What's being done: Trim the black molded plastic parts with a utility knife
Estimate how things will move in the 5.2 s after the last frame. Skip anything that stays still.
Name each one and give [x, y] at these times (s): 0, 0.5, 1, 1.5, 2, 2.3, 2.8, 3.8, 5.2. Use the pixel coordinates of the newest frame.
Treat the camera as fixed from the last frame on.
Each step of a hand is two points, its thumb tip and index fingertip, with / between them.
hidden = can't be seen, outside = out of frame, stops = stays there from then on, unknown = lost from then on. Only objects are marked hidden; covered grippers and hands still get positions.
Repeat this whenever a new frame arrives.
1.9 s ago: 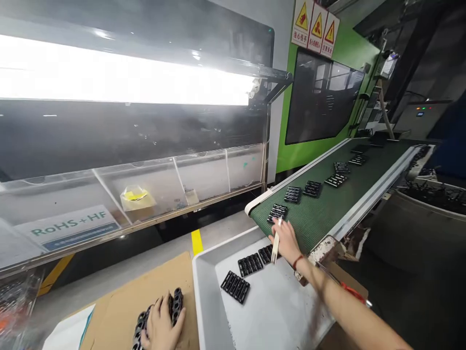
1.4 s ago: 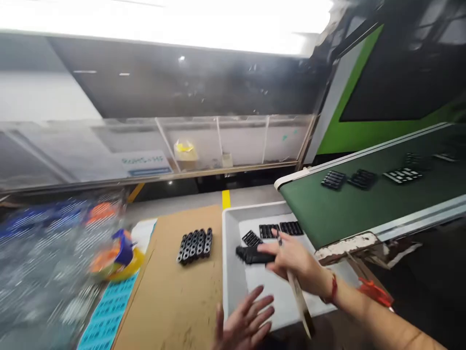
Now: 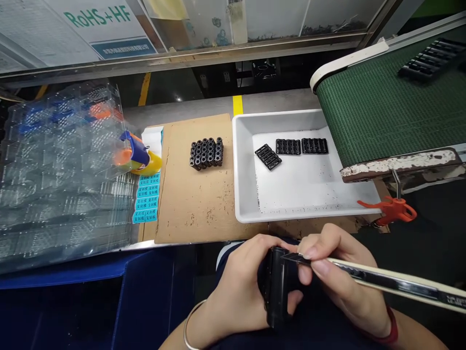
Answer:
cream-handled utility knife: [379, 279] [379, 276] [376, 256] [379, 268] [376, 271] [362, 256] [361, 252] [369, 250] [322, 224]
black molded plastic part: [276, 287] [274, 278] [252, 239] [258, 245] [257, 249] [261, 246] [248, 247] [231, 223] [256, 239]
left hand: [296, 298]/[291, 253] [296, 293]/[290, 249] [212, 236]/[253, 211] [231, 237]/[262, 213] [224, 237]/[254, 214] [228, 236]/[261, 211] [269, 259]/[253, 206] [210, 246]/[246, 190] [240, 214]/[300, 249]
right hand: [314, 259]/[313, 264] [310, 255]/[310, 261] [319, 231]/[322, 232] [308, 230]/[314, 232] [308, 237]/[315, 239] [312, 244]/[314, 248] [303, 215]/[300, 213] [316, 202]/[306, 215] [290, 228]/[294, 241]

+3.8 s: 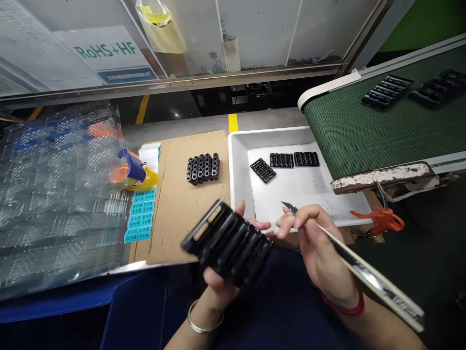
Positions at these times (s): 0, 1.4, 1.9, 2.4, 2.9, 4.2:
cream-handled utility knife: [355, 264] [313, 239] [312, 239] [308, 298] [321, 295] [364, 236]
black molded plastic part: [228, 244] [254, 257] [253, 257] [229, 251] [236, 253] [217, 162]
left hand: [208, 266]/[242, 206] [236, 231]/[294, 266] [235, 231]/[292, 259] [209, 257]/[270, 245] [219, 266]/[279, 270] [221, 167]/[211, 153]
right hand: [306, 219]/[298, 231] [284, 245]/[289, 257] [285, 241]/[293, 258] [295, 287]/[280, 277] [291, 278]/[279, 271] [322, 212]/[311, 217]

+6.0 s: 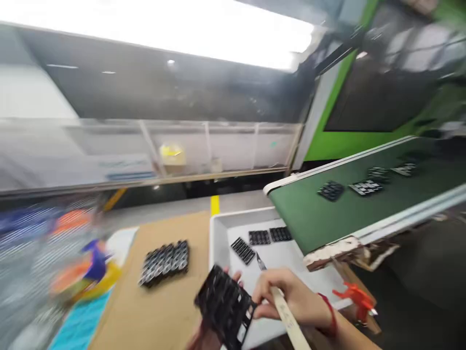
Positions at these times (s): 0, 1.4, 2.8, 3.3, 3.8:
cream-handled utility knife: [284, 311] outside outside outside [313, 346]
black molded plastic part: [225, 305] outside outside outside outside
left hand: [188, 335]/[222, 287] outside/[235, 335] outside outside outside
right hand: [251, 305]/[271, 296] outside outside outside outside

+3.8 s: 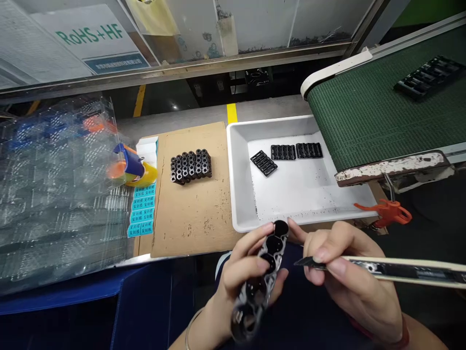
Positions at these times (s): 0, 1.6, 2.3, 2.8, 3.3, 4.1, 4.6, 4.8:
cream-handled utility knife: [382, 269] [316, 237] [327, 233] [359, 148] [396, 107] [336, 264] [405, 277] [398, 293]
black molded plastic part: [261, 282] [247, 249] [207, 167] [206, 158] [205, 147] [210, 159] stops
black molded plastic part: [429, 77] [429, 77] [429, 77] [429, 77] [397, 74] [267, 252] [269, 284] [270, 288]
left hand: [276, 279]/[260, 264] [268, 252]/[247, 233] [211, 174]/[201, 158] unknown
right hand: [327, 259]/[323, 270] [279, 244]/[281, 257] [287, 200]/[277, 199] [350, 118]/[347, 121] [386, 77]/[386, 78] [278, 220]/[302, 226] [330, 240]/[307, 243] [318, 264]/[316, 268]

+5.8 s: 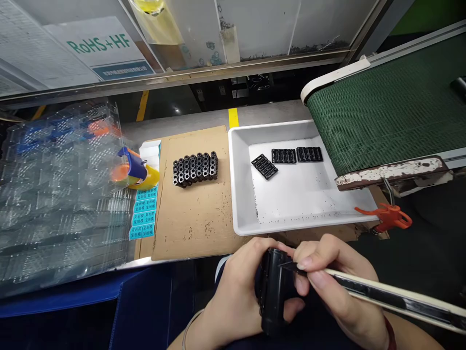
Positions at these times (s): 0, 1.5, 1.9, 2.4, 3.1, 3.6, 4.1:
cream-handled utility knife: [379, 293] [366, 292] [357, 273] [355, 273] [374, 263] [325, 234] [319, 234]
black molded plastic part: [274, 291] [261, 267] [259, 266] [277, 251] [250, 249] [256, 249] [263, 252]
left hand: [300, 307]/[288, 256] [237, 258]/[268, 255] [236, 264]/[262, 239] [271, 261]/[264, 224] [224, 222]/[255, 200] [228, 225]/[253, 201] [241, 224]/[292, 231]
right hand: [309, 268]/[308, 274] [307, 259]/[309, 264] [320, 258]/[321, 265] [292, 236]/[299, 233] [339, 231]/[313, 234] [295, 238]/[302, 242] [289, 237]/[296, 254]

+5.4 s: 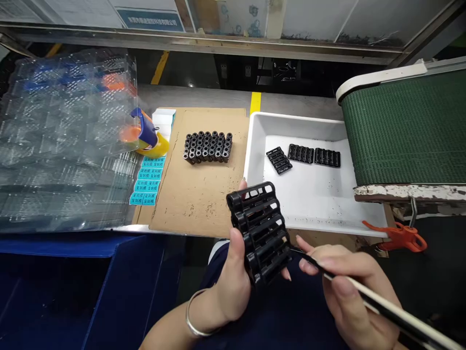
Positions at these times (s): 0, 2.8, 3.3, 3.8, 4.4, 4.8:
cream-handled utility knife: [371, 301] hidden hidden [390, 281] [283, 178] [330, 258]
black molded plastic part: [260, 233] [229, 152] [237, 147] [236, 148] [232, 149] [232, 149]
black molded plastic part: [279, 160] [279, 160] [279, 160] [279, 160] [274, 164] [274, 218]
left hand: [234, 223]/[259, 192] [230, 162]/[222, 139] [236, 151]/[228, 135] [237, 160]/[223, 141] [225, 218]/[215, 199] [273, 213]/[276, 191]

